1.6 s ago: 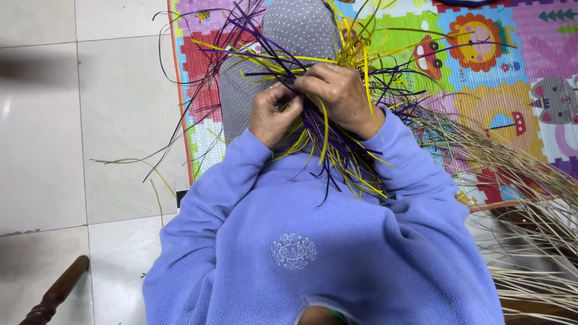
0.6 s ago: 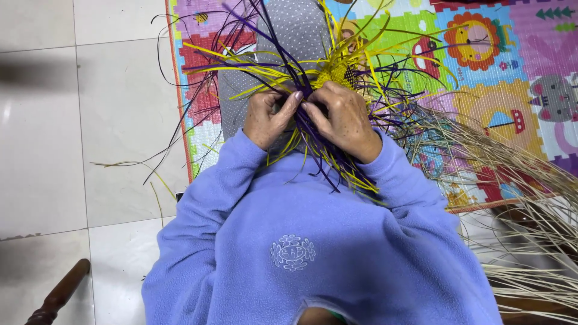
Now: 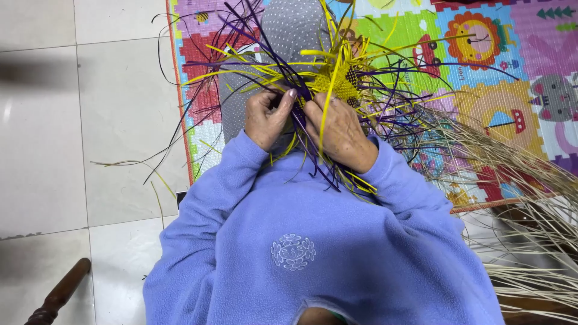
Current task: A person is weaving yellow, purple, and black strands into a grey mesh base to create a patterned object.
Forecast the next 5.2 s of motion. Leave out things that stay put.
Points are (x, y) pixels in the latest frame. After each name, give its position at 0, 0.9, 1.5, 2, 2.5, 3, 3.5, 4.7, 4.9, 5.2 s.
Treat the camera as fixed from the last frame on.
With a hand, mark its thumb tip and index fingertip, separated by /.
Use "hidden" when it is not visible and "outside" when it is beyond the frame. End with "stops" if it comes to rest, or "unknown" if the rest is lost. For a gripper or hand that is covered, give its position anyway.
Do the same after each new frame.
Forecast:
yellow and purple woven piece: (329, 88) (313, 80) (312, 76) (310, 76) (310, 76) (313, 77) (319, 80) stops
single purple strand: hidden hidden (377, 97) (374, 101) (384, 92) (395, 80) (398, 106) (285, 131) (312, 127) (298, 142)
left hand: (290, 93)/(290, 102) (274, 84)/(271, 90) (270, 85)/(268, 90) (269, 85)/(268, 90) (268, 87)/(266, 91) (274, 86)/(268, 96) (280, 90)/(276, 95) (278, 132)/(279, 131) (260, 131)/(259, 134) (294, 143)/(291, 142)
right hand: (308, 119)/(311, 114) (381, 101)/(379, 100) (406, 98)/(407, 99) (408, 108)/(407, 105) (413, 99)/(407, 93) (374, 103)/(375, 108) (395, 107)/(408, 112) (289, 128)/(289, 126) (312, 120)/(316, 117) (296, 137)/(297, 134)

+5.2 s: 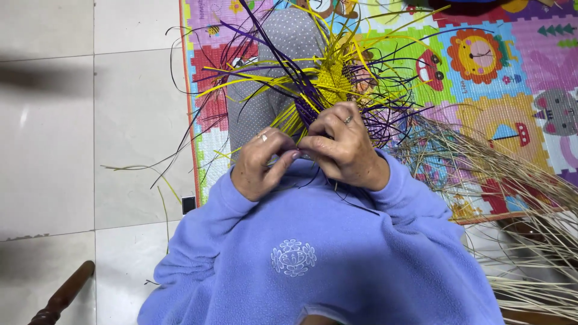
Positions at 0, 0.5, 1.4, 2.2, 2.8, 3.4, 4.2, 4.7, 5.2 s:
yellow and purple woven piece: (326, 92) (326, 92) (326, 92) (326, 92) (335, 93) (326, 95) (315, 98) stops
single purple strand: (301, 152) (312, 143) (276, 156) (293, 134) (338, 134) (327, 136) hidden hidden hidden
left hand: (298, 152)/(294, 151) (268, 186)/(265, 154) (236, 113)/(240, 119) (234, 114)/(240, 117) (247, 109)/(255, 117) (296, 99)/(291, 98) (281, 105)/(282, 103) (279, 105)/(284, 100) (284, 107)/(283, 103)
right hand: (299, 147)/(300, 144) (309, 134)/(305, 132) (284, 173)/(290, 169) (313, 140)/(319, 140) (320, 91)/(319, 88) (306, 95)/(303, 92) (307, 75)/(302, 73) (290, 106)/(283, 103) (280, 92)/(285, 91)

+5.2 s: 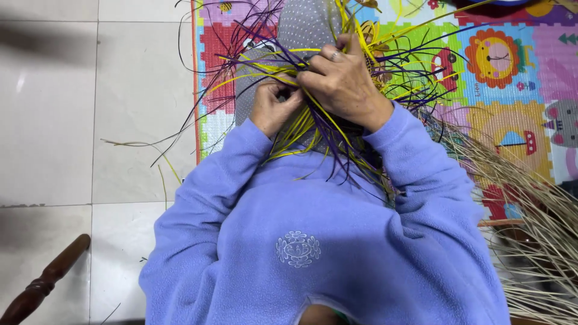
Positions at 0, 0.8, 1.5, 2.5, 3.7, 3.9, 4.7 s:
yellow and purple woven piece: (334, 83) (341, 84) (345, 89) stops
right hand: (301, 76)/(306, 76) (315, 116)/(320, 126) (301, 126)/(301, 125) (319, 111)/(318, 110) (315, 106)/(324, 98) (319, 101)/(325, 99) (317, 96)/(316, 90)

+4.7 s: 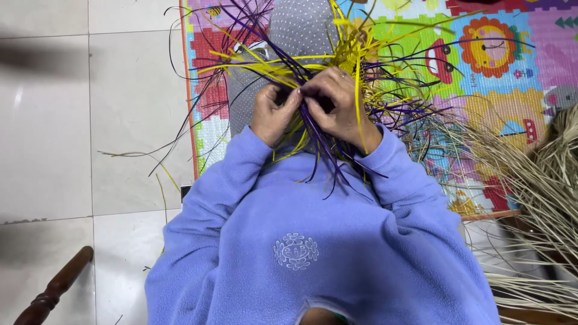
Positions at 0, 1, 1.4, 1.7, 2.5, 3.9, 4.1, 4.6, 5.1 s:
left hand: (300, 92)/(297, 94) (286, 90)/(294, 95) (289, 103)/(294, 101) (287, 101)/(294, 98) (299, 93)/(300, 94) (299, 97)/(299, 93) stops
right hand: (305, 96)/(304, 90) (310, 95)/(301, 93) (309, 94)/(301, 85) (308, 93)/(301, 87) (313, 100)/(317, 92) (306, 85)/(291, 77) (308, 86)/(295, 80) (306, 90)/(291, 82) (299, 94)/(282, 75)

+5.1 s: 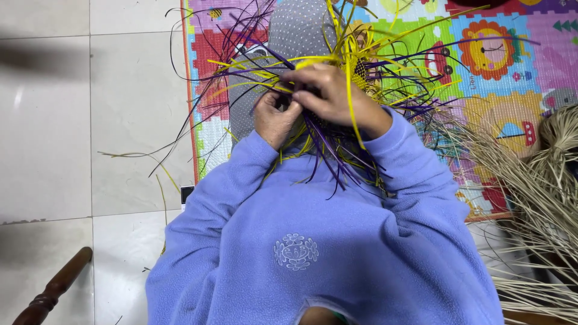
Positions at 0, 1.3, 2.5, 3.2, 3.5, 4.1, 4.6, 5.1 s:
left hand: (297, 103)/(292, 97) (294, 103)/(297, 99) (296, 99)/(297, 100) (298, 103)/(299, 104) (293, 97)/(299, 100) (300, 109)/(297, 104) (301, 107)/(301, 106) (300, 108)/(300, 108)
right hand: (300, 97)/(283, 77) (315, 97)/(312, 98) (313, 104)/(310, 107) (324, 114)/(321, 107) (312, 102)/(313, 86) (320, 101)/(317, 89) (322, 102)/(319, 88) (311, 103)/(313, 94)

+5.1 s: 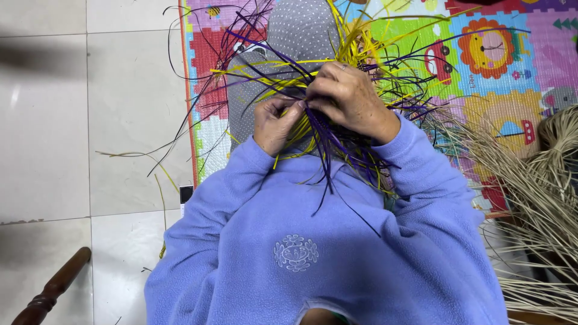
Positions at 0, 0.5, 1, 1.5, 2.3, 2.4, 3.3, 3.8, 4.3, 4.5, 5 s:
yellow and purple woven piece: (334, 94) (336, 92) (336, 92) (338, 92) (333, 97) (330, 94) (326, 93) (329, 94) (319, 78) (319, 78) (349, 83)
left hand: (299, 107)/(300, 107) (298, 107)/(302, 102) (299, 101)/(301, 102) (300, 102)/(298, 104) (302, 109)/(297, 106) (298, 109)/(292, 106) (294, 109)/(288, 106) (295, 109)/(289, 109) (293, 101)/(291, 100) (296, 107)/(294, 103) (334, 99)/(313, 88)
right hand: (311, 102)/(313, 94) (310, 105)/(310, 107) (313, 102)/(306, 103) (307, 107)/(315, 92) (400, 306)/(413, 307) outside outside (414, 316)/outside (363, 106)/(334, 86) (338, 113)/(324, 103) (349, 151)/(351, 126)

